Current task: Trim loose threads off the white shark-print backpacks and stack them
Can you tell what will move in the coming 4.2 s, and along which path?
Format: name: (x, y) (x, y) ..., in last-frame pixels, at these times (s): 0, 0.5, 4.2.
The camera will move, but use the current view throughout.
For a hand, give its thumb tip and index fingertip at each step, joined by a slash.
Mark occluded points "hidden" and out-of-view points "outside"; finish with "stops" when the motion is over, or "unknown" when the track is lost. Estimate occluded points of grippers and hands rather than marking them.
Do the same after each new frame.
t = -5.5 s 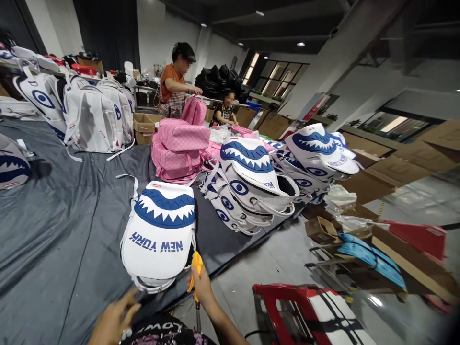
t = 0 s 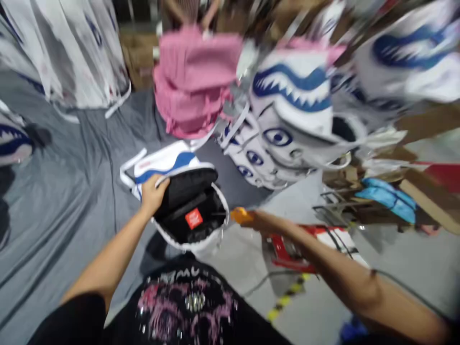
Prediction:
yellow corded thread trimmer: (241, 216) (235, 218) (141, 199)
white shark-print backpack: (180, 195) (187, 206) (246, 155)
left hand: (168, 177)/(166, 182) (179, 200)/(179, 204) (77, 244)/(86, 242)
right hand: (241, 221)/(245, 222) (230, 226)/(230, 224) (132, 200)/(139, 201)

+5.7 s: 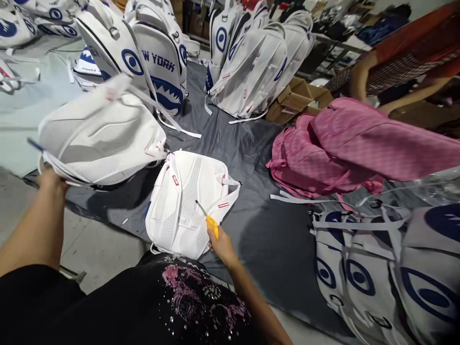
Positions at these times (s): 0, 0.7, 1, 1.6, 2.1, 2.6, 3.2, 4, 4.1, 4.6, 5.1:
yellow corded thread trimmer: (212, 226) (256, 183) (237, 183) (200, 184) (201, 189) (224, 191) (258, 194) (206, 256) (204, 257) (214, 244) (223, 259)
white shark-print backpack: (188, 203) (188, 198) (189, 199) (187, 199) (186, 195) (186, 195) (189, 195) stops
right hand: (210, 230)/(209, 231) (254, 183)/(252, 189) unknown

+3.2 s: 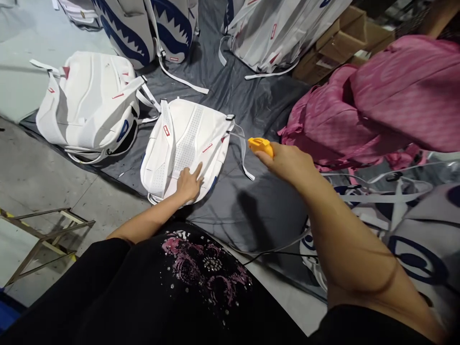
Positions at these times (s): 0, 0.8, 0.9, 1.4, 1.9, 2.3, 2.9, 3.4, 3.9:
yellow corded thread trimmer: (260, 147) (197, 209) (196, 210) (207, 201) (213, 214) (206, 217) (180, 228) (204, 234) (235, 241)
white shark-print backpack: (186, 151) (185, 151) (186, 152) (188, 150) (186, 150) (189, 150) (188, 147) (186, 154) (228, 144)
left hand: (202, 178)/(200, 166) (151, 159)/(162, 166) (154, 161)/(167, 166) (157, 155)/(174, 163) (150, 156)/(171, 165) (157, 155)/(174, 164) (156, 162)/(165, 168) (179, 201)/(197, 187) (241, 160)/(251, 131)
right hand: (251, 155)/(261, 155) (193, 211)/(200, 213) (191, 210)/(198, 212) (203, 203)/(211, 207) (206, 216)/(212, 219) (200, 221)/(204, 224) (177, 232)/(181, 233) unknown

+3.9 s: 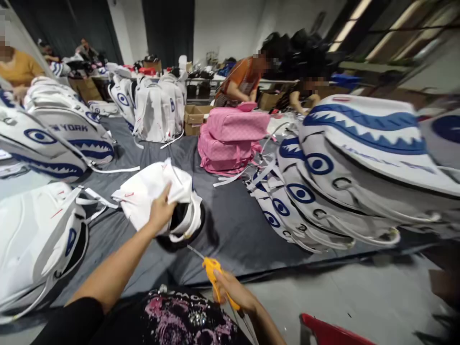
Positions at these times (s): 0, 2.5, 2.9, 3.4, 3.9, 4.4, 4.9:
yellow corded thread trimmer: (213, 271) hidden (201, 227) (194, 235) (183, 229) (193, 225) (215, 212)
white shark-print backpack: (160, 199) (167, 205) (170, 203) (172, 204) (170, 201) (164, 199) (164, 199)
left hand: (171, 205)/(166, 185) (158, 190)/(156, 201) (166, 196)/(162, 205) (164, 192)/(160, 203) (168, 199)/(165, 207) (168, 202)/(166, 209) (162, 196)/(159, 206)

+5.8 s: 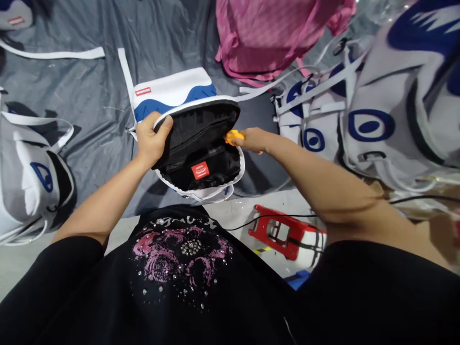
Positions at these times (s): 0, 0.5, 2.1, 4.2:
yellow corded thread trimmer: (234, 137) (244, 151) (218, 184) (218, 137)
white shark-print backpack: (188, 134) (204, 148) (203, 149) (187, 144)
left hand: (171, 116)/(162, 132) (172, 122)/(159, 136) (191, 132)/(179, 146) (208, 181)/(200, 182)
right hand: (230, 144)/(237, 145) (245, 155)/(250, 155) (218, 183)/(220, 181) (218, 141)/(227, 138)

